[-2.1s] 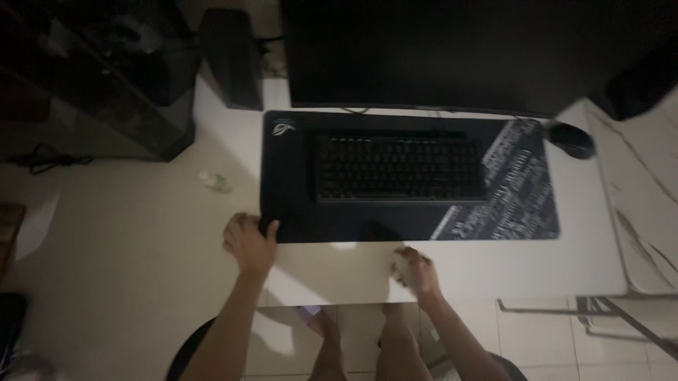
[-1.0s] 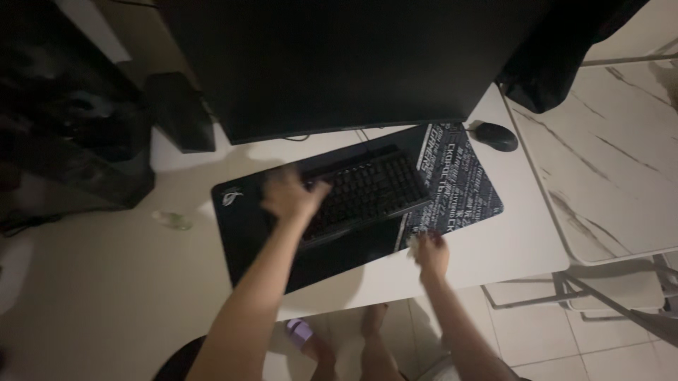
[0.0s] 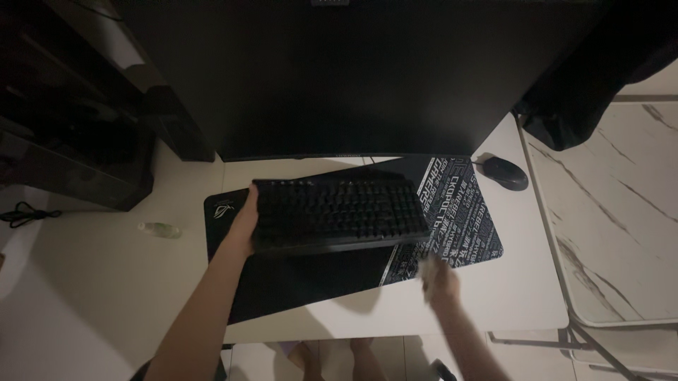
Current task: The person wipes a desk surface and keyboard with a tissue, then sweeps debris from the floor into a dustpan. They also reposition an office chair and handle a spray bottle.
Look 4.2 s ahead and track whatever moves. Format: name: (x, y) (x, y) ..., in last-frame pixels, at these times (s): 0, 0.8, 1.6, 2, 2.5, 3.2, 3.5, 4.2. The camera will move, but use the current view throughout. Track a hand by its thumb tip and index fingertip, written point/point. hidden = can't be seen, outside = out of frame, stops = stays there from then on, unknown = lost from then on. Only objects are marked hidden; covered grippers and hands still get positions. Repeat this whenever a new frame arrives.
black desk mat with white lettering: (352, 233) (356, 260) (426, 263) (428, 271) (379, 274) (365, 262) (362, 257) (352, 234)
black keyboard: (339, 215) (339, 224) (336, 215) (335, 209) (329, 205) (346, 216) (356, 222) (352, 218)
crumpled white tissue: (427, 271) (399, 302) hidden hidden hidden hidden (498, 297) (487, 227)
left hand: (252, 183)/(262, 195) (255, 173)/(272, 178) (247, 179)/(272, 183) (242, 172)/(272, 181) (235, 177)/(263, 184) (260, 185)/(278, 202) (274, 192)/(281, 201) (266, 196)/(288, 202)
right hand: (432, 250)/(423, 261) (406, 276)/(405, 276) (445, 287)/(459, 244) (469, 258)/(468, 242) (369, 213)/(366, 205) (453, 282)/(462, 273) (493, 271)/(516, 279) (483, 209)/(493, 199)

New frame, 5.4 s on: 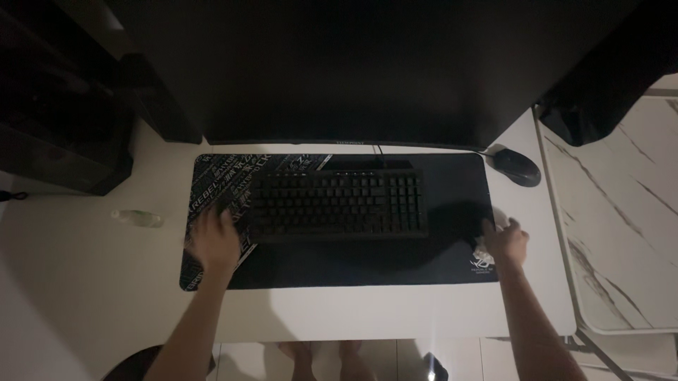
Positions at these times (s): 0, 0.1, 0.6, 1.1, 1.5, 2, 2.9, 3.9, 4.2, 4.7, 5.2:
crumpled white tissue: (483, 250) (480, 249) (484, 256) (403, 237) (332, 220) (235, 197) hidden (373, 175) (419, 172) (394, 178) (385, 201)
left hand: (226, 212)/(215, 206) (222, 224)/(208, 218) (232, 224)/(212, 211) (189, 245)/(179, 230) (166, 249)/(169, 233) (174, 249)/(169, 230) (185, 248)/(178, 227) (357, 240)/(348, 204) (347, 236)/(334, 201) (296, 232)/(248, 197) (277, 239)/(262, 212)
right hand: (485, 220)/(509, 217) (480, 224)/(497, 226) (482, 229)/(496, 233) (449, 235)/(465, 227) (300, 278)/(309, 258) (198, 190)/(206, 168) (312, 283)/(314, 255) (381, 174)/(375, 169) (427, 169)/(420, 163) (404, 180)/(394, 169) (393, 203)/(383, 197)

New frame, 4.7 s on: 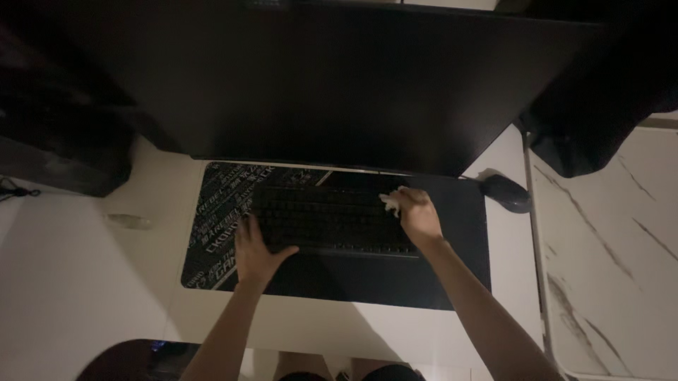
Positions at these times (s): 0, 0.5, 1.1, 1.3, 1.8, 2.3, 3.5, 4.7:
black keyboard: (339, 222) (342, 222) (346, 225) (347, 226) (348, 229) (338, 225) (340, 228) (316, 225)
crumpled white tissue: (392, 201) (383, 224) (308, 199) (295, 198) (289, 195) (287, 235) (460, 250) (436, 252)
black wired mouse: (505, 193) (505, 193) (505, 193) (505, 193) (505, 193) (505, 193) (505, 193) (426, 231)
left hand: (297, 249)/(252, 213) (278, 254)/(265, 228) (278, 251)/(275, 231) (278, 220)/(269, 197) (262, 192)/(269, 196) (271, 209)/(259, 222) (310, 220)/(272, 200) (364, 264)/(346, 234)
right hand: (401, 204)/(393, 193) (390, 226)/(380, 220) (308, 211)/(300, 195) (297, 199)/(292, 192) (289, 199)/(284, 197) (295, 253)/(284, 242) (482, 235)/(472, 241) (414, 248)/(450, 244)

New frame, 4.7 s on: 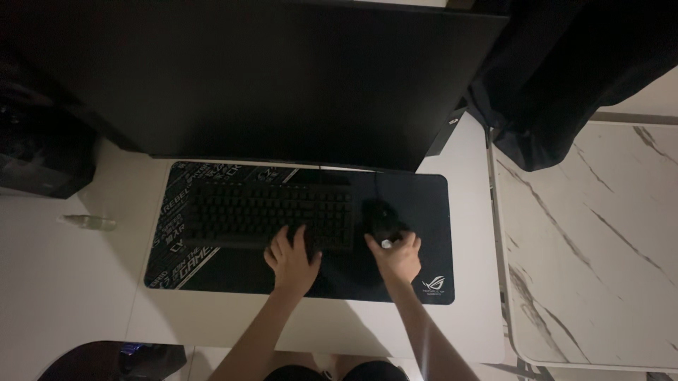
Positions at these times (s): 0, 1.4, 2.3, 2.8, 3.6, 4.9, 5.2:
crumpled white tissue: (389, 242) (346, 267) (427, 292) (423, 279) (338, 283) (434, 298) (437, 294)
left hand: (318, 254)/(300, 225) (181, 230)/(186, 223) (153, 240)/(147, 239) (160, 235)/(150, 226) (177, 232)/(180, 224) (195, 216)/(174, 212) (194, 222)/(176, 223)
right hand: (367, 239)/(403, 235) (352, 241)/(362, 236) (435, 265)/(441, 266) (423, 272)/(439, 258) (346, 271)/(354, 249) (440, 267)/(461, 267) (443, 263)/(452, 264)

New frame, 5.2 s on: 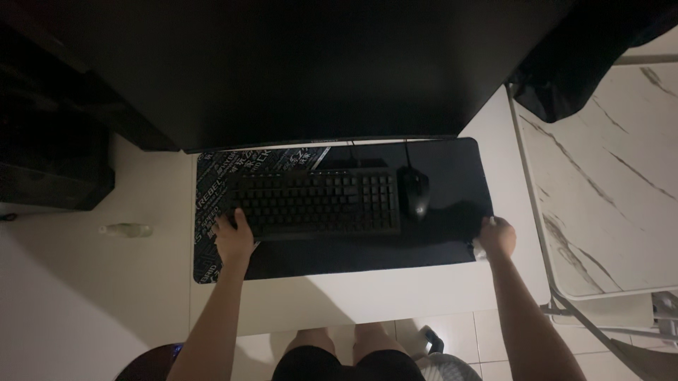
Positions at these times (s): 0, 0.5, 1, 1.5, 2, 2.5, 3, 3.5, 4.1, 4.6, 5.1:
crumpled white tissue: (481, 248) (479, 239) (391, 245) (215, 260) (313, 285) (416, 280) (510, 277) (537, 261) (508, 191) (462, 286) hidden
left hand: (239, 209)/(217, 212) (238, 212)/(220, 211) (252, 229)/(249, 220) (220, 243)/(239, 244) (293, 275)/(293, 257) (300, 318)/(271, 299) (318, 325)/(269, 307) (424, 285)/(399, 253) (436, 276)/(421, 248) (289, 302)/(282, 283) (134, 309)/(113, 290)
right hand: (485, 217)/(492, 217) (492, 214)/(499, 214) (412, 219)/(402, 225) (211, 299)/(209, 263) (320, 281)/(316, 265) (380, 304)/(391, 286) (482, 295)/(492, 275) (530, 265)/(540, 247) (507, 201)/(515, 185) (452, 295)/(468, 277) (274, 301)/(271, 276)

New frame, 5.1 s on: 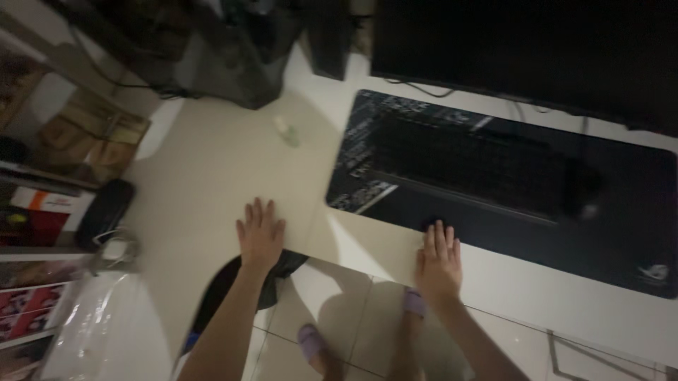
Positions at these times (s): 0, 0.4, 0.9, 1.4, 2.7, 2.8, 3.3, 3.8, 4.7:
small green spray bottle: (286, 130) (286, 130) (286, 130) (246, 168) (178, 235) stops
blue long-handled dustpan and broom set: (230, 373) (230, 373) (230, 373) (230, 373) (230, 373) (230, 373) (230, 373) outside outside
left hand: (284, 223)/(270, 202) (255, 225)/(234, 205) (246, 225)/(228, 206) (244, 226)/(226, 208) outside outside outside outside outside
right hand: (412, 254)/(416, 228) (321, 214)/(321, 191) (333, 146)/(333, 125) (278, 170)/(270, 164) outside outside outside outside outside

